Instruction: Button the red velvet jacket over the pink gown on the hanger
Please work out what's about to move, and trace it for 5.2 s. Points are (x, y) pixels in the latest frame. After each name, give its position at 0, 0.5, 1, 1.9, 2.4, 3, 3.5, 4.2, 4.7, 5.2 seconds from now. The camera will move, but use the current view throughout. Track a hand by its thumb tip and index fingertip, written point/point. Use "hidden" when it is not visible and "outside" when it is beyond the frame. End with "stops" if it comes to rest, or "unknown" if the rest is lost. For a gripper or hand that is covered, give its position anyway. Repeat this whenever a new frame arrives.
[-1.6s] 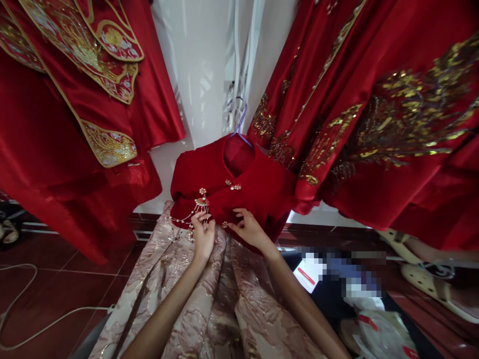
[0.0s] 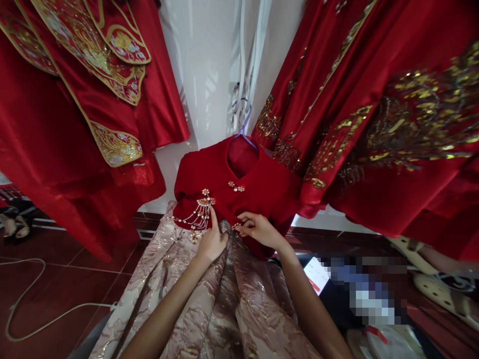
left hand: (225, 233)/(211, 209) (203, 217)/(181, 198) (197, 218)/(198, 205) (219, 229)/(216, 219) (215, 225)/(213, 219) (212, 227)/(210, 217) (211, 229)/(211, 219) (217, 226)/(214, 220) (216, 226)/(212, 223) (210, 215)/(209, 213)
right hand: (235, 227)/(235, 222) (236, 226)/(235, 222) (238, 224)/(237, 219) (232, 224)/(232, 222) (221, 219)/(219, 215) (217, 223)/(219, 213) (228, 216)/(230, 216) (222, 221)/(218, 217) (221, 221)/(218, 217) (228, 223)/(225, 221)

